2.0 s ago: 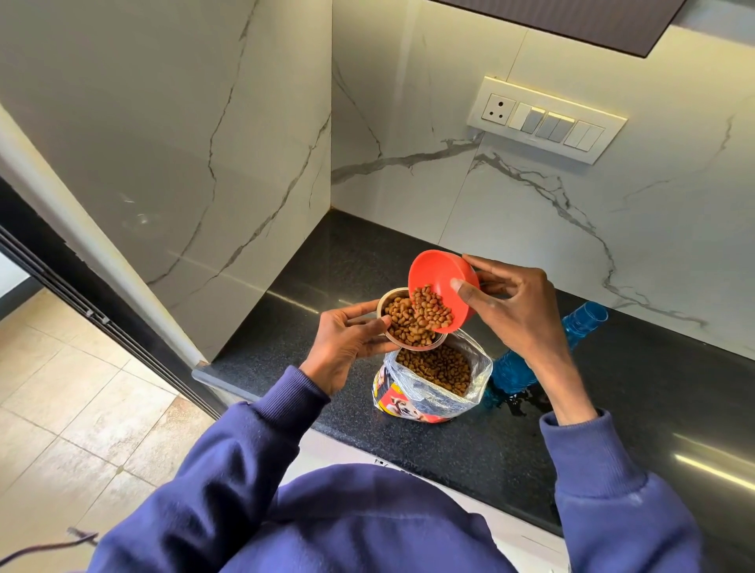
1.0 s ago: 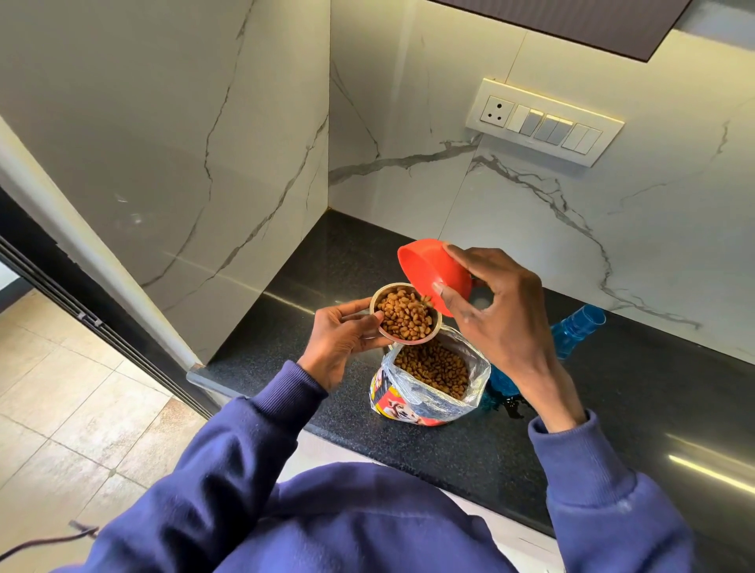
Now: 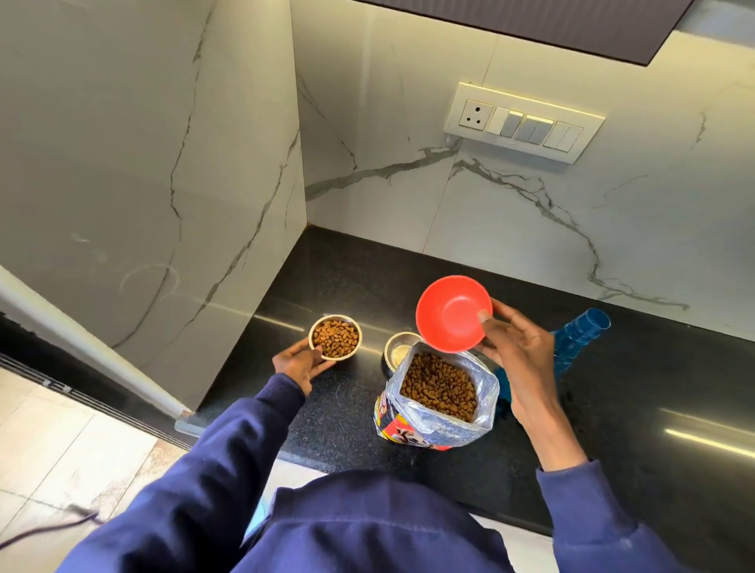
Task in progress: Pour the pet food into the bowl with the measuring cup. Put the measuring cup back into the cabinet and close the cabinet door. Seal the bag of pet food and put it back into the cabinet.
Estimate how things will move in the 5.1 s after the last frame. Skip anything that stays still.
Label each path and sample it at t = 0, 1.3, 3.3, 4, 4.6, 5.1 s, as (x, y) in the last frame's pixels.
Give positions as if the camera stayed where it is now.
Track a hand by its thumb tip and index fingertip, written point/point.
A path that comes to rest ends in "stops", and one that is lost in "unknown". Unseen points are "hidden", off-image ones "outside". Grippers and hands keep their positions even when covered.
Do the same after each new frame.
red plastic measuring cup: (454, 313) (518, 298) outside stops
left hand: (322, 355)/(320, 346) (414, 232)/(404, 193) unknown
right hand: (480, 317)/(489, 297) (571, 282)/(552, 301) unknown

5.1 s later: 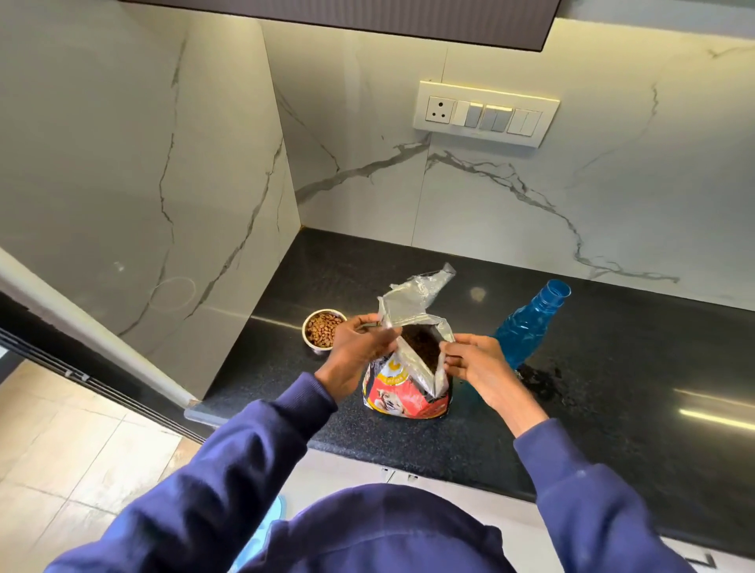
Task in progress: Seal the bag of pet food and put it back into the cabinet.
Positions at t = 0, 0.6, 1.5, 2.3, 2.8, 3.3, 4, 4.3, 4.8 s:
red puppy food bag: (409, 366) (409, 369) (417, 371) (415, 375) (415, 378) (420, 352) (417, 380) (414, 379) (409, 382)
left hand: (397, 334)/(390, 325) (401, 366)/(402, 333) (407, 352)/(410, 346) (403, 355)/(394, 349) (399, 358)/(405, 359) (414, 344)/(432, 328) (395, 354)/(392, 355) (398, 361)/(386, 351) (387, 363)/(384, 360)
right hand: (439, 351)/(440, 344) (440, 381)/(425, 346) (440, 374)/(446, 369) (454, 365)/(465, 340) (423, 363)/(466, 309) (420, 386)/(423, 356) (455, 357)/(458, 372) (443, 362)/(451, 343) (436, 390)/(447, 369)

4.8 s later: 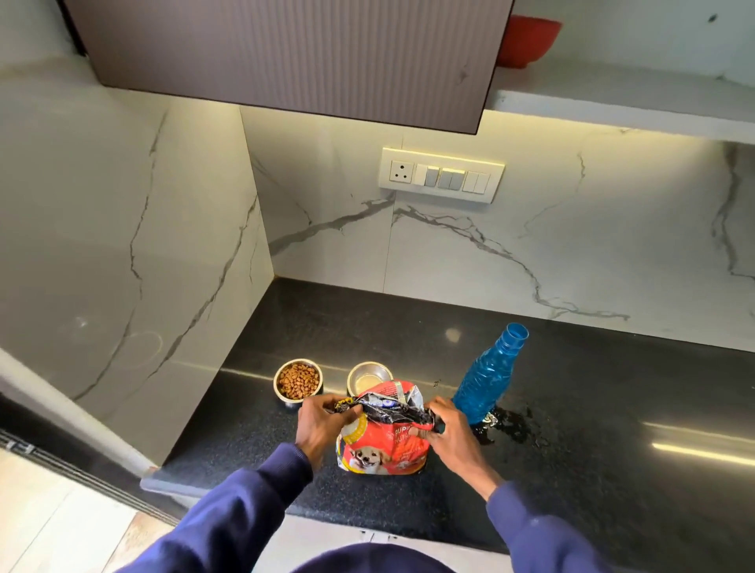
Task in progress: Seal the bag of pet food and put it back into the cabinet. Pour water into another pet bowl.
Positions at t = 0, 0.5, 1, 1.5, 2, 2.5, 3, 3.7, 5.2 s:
red puppy food bag: (383, 431) (406, 353) (577, 118) (752, 6) outside outside outside outside hidden
left hand: (360, 412)/(356, 410) (373, 296)/(366, 297) (456, 1)/outside (469, 94)/outside (466, 89)/outside (470, 119)/outside (634, 203)/outside (578, 170)/outside (390, 269)/(386, 253)
right hand: (410, 438)/(420, 416) (452, 326)/(453, 322) outside outside outside outside unknown

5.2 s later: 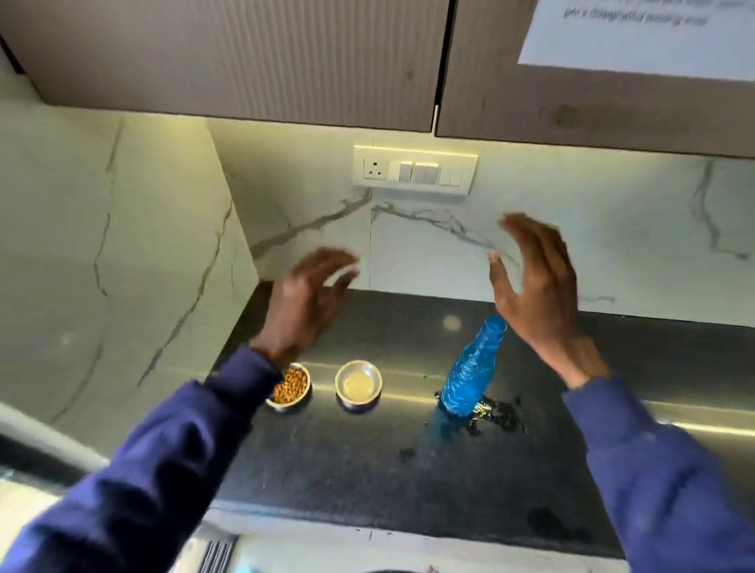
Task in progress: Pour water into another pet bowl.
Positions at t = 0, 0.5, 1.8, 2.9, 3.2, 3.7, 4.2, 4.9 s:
blue plastic water bottle: (473, 371) (471, 373) (470, 373) (482, 358) (482, 357) stops
left hand: (357, 275)/(355, 258) (357, 394)/(344, 394) (341, 395)/(339, 391) (345, 390)/(344, 386) (344, 390)/(344, 387) (344, 393)/(343, 389) stops
right hand: (497, 254)/(509, 220) (470, 332)/(475, 336) (390, 375)/(400, 371) (402, 377)/(401, 364) (400, 377)/(399, 363) stops

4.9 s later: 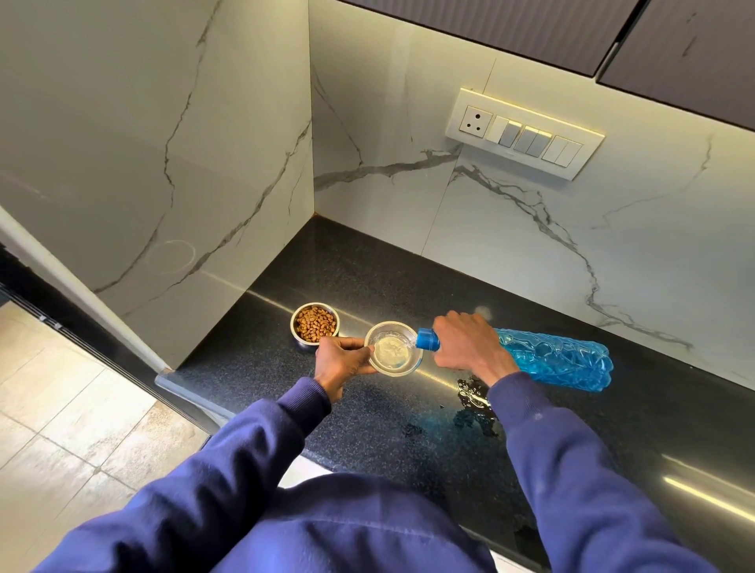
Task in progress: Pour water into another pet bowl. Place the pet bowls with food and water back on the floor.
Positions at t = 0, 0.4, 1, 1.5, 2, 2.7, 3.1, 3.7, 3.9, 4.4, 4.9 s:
steel pet bowl with kibble: (315, 324) (315, 324) (315, 324) (315, 324) (315, 324) (315, 324) (315, 324) (311, 322) (313, 322) (296, 349) (221, 414)
steel pet water bowl: (393, 348) (394, 349) (399, 347) (396, 349) (391, 345) (390, 343) (390, 343) (385, 341) (386, 340) (383, 346) (330, 377)
blue plastic water bottle: (530, 356) (530, 355) (478, 358) (502, 359) (504, 362) stops
left hand: (369, 354)/(369, 351) (371, 355)/(371, 352) (377, 352)/(377, 349) (379, 356)/(374, 354) (378, 357)/(376, 351) (350, 363)/(350, 358) (303, 353)/(304, 350) (296, 331)/(291, 329) (299, 334)/(294, 330) (279, 367)/(278, 362) (209, 445)/(201, 441)
right hand: (437, 350)/(438, 333) (439, 350)/(440, 333) (440, 322)/(453, 331) (506, 314)/(512, 326) (507, 323)/(517, 329) (484, 354)/(519, 342) (448, 389)/(465, 387) (407, 354)/(415, 353) (406, 350)/(412, 351) (402, 356)/(401, 356) (357, 376)/(354, 381)

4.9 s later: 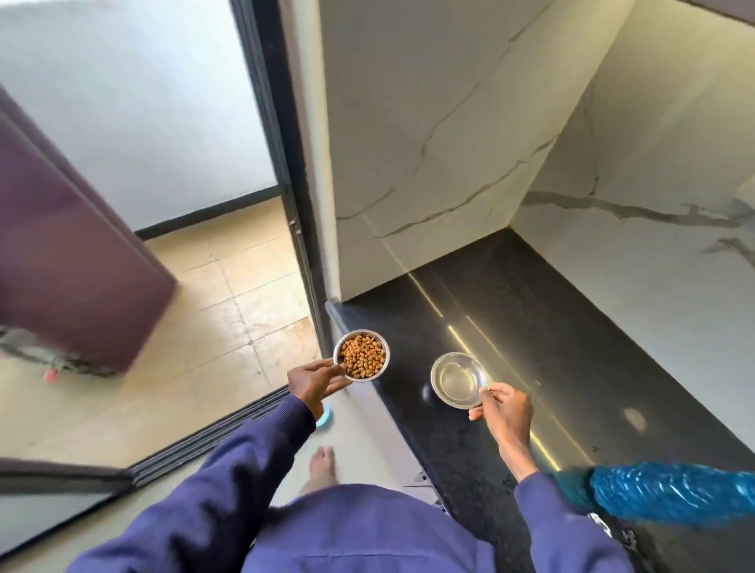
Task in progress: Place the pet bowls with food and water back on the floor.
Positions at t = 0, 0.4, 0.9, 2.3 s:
steel pet bowl with kibble: (361, 356) (244, 373) (194, 386) (286, 433)
steel pet water bowl: (459, 380) (353, 373) (272, 362) (312, 412)
left hand: (343, 374)/(337, 367) (229, 401)/(224, 395) (181, 408)/(175, 406) (282, 442)/(278, 445)
right hand: (484, 395)/(480, 398) (378, 377)/(376, 378) (292, 364)/(291, 366) (323, 412)/(324, 413)

